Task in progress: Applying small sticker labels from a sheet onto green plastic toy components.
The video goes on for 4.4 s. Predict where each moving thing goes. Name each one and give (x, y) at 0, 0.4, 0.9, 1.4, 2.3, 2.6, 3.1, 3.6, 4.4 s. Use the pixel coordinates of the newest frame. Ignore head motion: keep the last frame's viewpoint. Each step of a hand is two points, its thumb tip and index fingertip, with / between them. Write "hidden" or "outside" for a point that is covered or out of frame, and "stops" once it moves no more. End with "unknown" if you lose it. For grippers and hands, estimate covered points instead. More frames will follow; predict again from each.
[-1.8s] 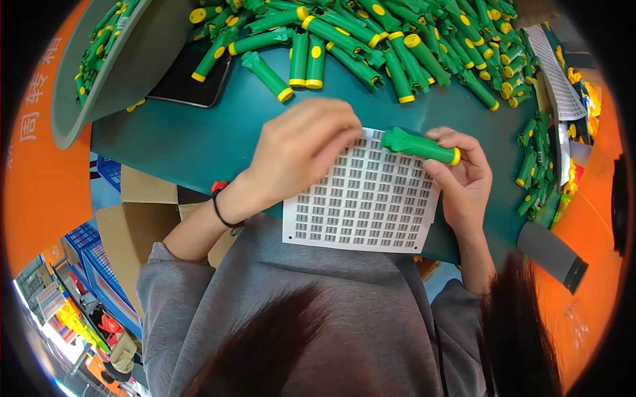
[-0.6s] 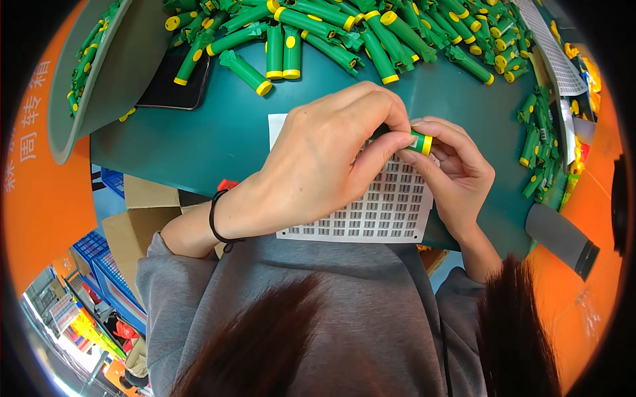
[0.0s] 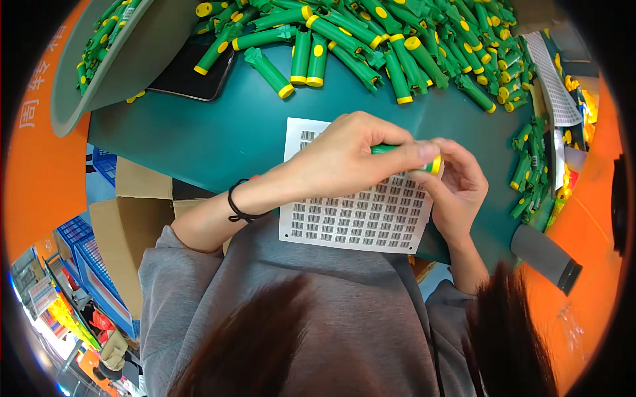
green toy tube with yellow cap: (475, 92) (476, 94) (418, 130) (407, 146) (403, 153) (404, 154) hidden hidden hidden
green toy tube with yellow cap: hidden hidden hidden hidden hidden hidden hidden (445, 87) (418, 152)
left hand: (420, 160)/(411, 165) (115, 6)/outside (363, 146)/(371, 135) (406, 146)/(410, 134) (411, 154)/(407, 145) (413, 148)/(411, 137) (100, 21)/(122, 1) (379, 146)/(386, 133) (426, 161)/(426, 151)
right hand: (411, 180)/(428, 138) (483, 110)/(493, 95) (433, 150)/(436, 126) (414, 169)/(426, 136) (408, 171)/(418, 139) (411, 173)/(420, 142) (447, 105)/(454, 81) (452, 88)/(457, 67) (443, 171)/(447, 143)

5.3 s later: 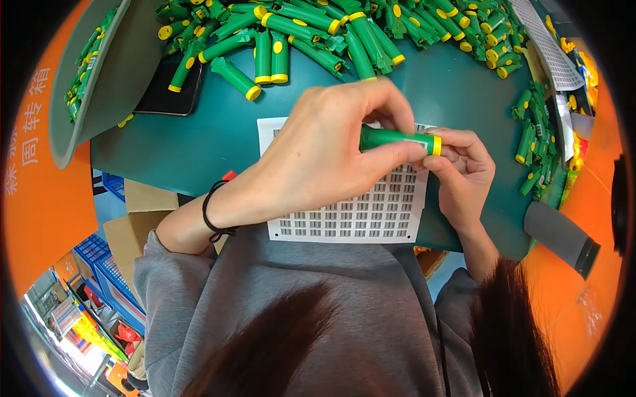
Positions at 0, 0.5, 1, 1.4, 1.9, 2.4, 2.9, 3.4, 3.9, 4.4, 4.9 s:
green toy tube with yellow cap: hidden hidden (459, 64) (454, 115) (420, 130) (401, 141) (400, 147) (392, 145) hidden hidden hidden
green toy tube with yellow cap: hidden hidden (416, 63) (416, 63) (416, 63) (416, 63) (416, 63) (416, 63) (435, 63) (425, 119) (410, 132)
small barcode sticker: hidden hidden hidden hidden (427, 122) (422, 148) (422, 151) hidden hidden hidden hidden
right hand: (426, 161)/(432, 131) (435, 61)/(438, 46) (453, 88)/(460, 67) (459, 120)/(454, 96) (431, 145)/(421, 112) (420, 160)/(428, 121) (416, 164)/(423, 125) (406, 166)/(413, 120) (448, 72)/(439, 48) (436, 139)/(435, 111) (424, 153)/(433, 119)

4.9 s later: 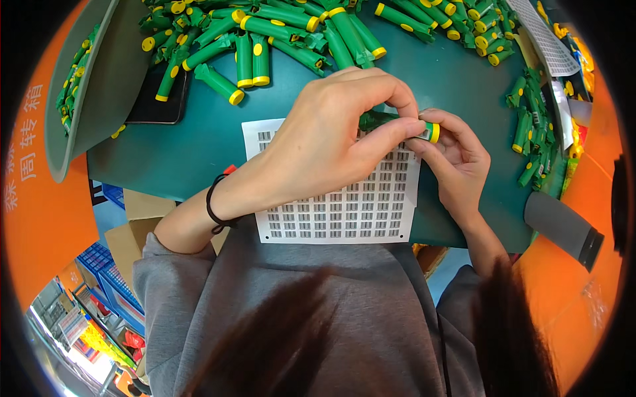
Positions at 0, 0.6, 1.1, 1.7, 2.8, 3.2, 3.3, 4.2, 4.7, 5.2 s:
white barcode sticker sheet: (334, 184) (334, 184) (334, 184) (322, 201) (329, 179) stops
green toy tube with yellow cap: (403, 22) (403, 22) (403, 22) (420, 12) (384, 192) (386, 181) (387, 177) (394, 150) stops
left hand: (403, 126)/(400, 114) (405, 131)/(401, 121) (420, 130)/(398, 139) (334, 140)/(339, 114) (373, 130)/(384, 113) (373, 129)/(382, 116) (375, 126)/(382, 116) (405, 150)/(403, 144) (405, 147)/(404, 141) (405, 146)/(404, 137)
right hand: (415, 145)/(422, 110) (414, 150)/(420, 116) (406, 155)/(428, 93) (416, 23)/(422, 8) (396, 204)/(392, 186) (395, 195)/(392, 169) (395, 194)/(393, 165) (405, 171)/(411, 132) (405, 167)/(410, 130) unknown

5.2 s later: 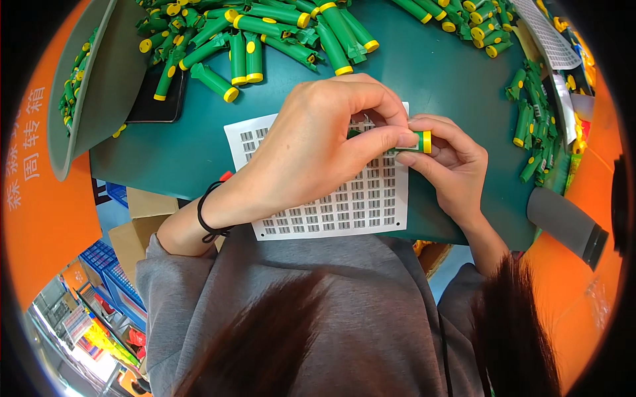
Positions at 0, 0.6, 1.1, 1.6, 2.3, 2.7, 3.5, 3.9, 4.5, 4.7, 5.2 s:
white barcode sticker sheet: (323, 175) (323, 175) (323, 175) (324, 174) (344, 186) (353, 183) (339, 172) (337, 169) (340, 171) (342, 168) (345, 167)
left hand: (399, 138)/(398, 129) (407, 134)/(397, 119) (36, 106)/(44, 93) (258, 155)/(236, 128) (265, 159)/(265, 112) (293, 159)/(290, 127) (292, 136)/(292, 108) (294, 136)/(301, 110) (289, 141)/(307, 110) (291, 137)/(302, 106) (293, 136)/(299, 108)

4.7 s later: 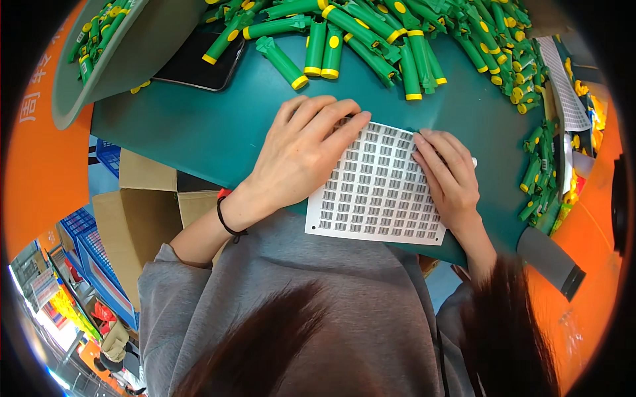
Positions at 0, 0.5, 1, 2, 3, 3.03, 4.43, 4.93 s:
white barcode sticker sheet: (383, 183) (384, 182) (381, 183) (386, 179) (388, 176) (389, 176) (397, 186) (397, 186)
right hand: (419, 156)/(420, 134) (439, 162)/(447, 142) (440, 166)/(441, 145) (459, 165)/(468, 148) (447, 66)/(419, 46) (444, 61)/(419, 41) (441, 171)/(452, 134) (440, 172)/(449, 136)

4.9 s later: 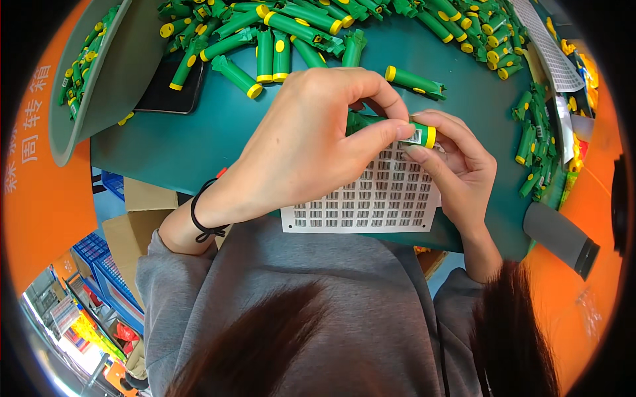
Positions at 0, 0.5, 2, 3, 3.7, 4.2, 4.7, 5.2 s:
green toy tube with yellow cap: (415, 83) (415, 83) (369, 151) (367, 143) (366, 144) (374, 148) hidden hidden
green toy tube with yellow cap: (353, 50) (353, 50) (353, 50) (353, 50) (353, 50) (353, 50) (350, 70) (393, 124)
left hand: (392, 132)/(389, 119) (399, 131)/(392, 115) (309, 128)/(309, 117) (370, 145)/(365, 136) (372, 145)/(365, 135) (380, 132)/(379, 143) (102, 59)/(94, 46) (322, 128)/(322, 119)
right hand: (410, 155)/(414, 115) (409, 153)/(410, 115) (377, 172)/(387, 143) (380, 165)/(385, 128) (380, 167)/(385, 126) (385, 166)/(394, 116) (385, 72)/(354, 58) (410, 140)/(407, 103)

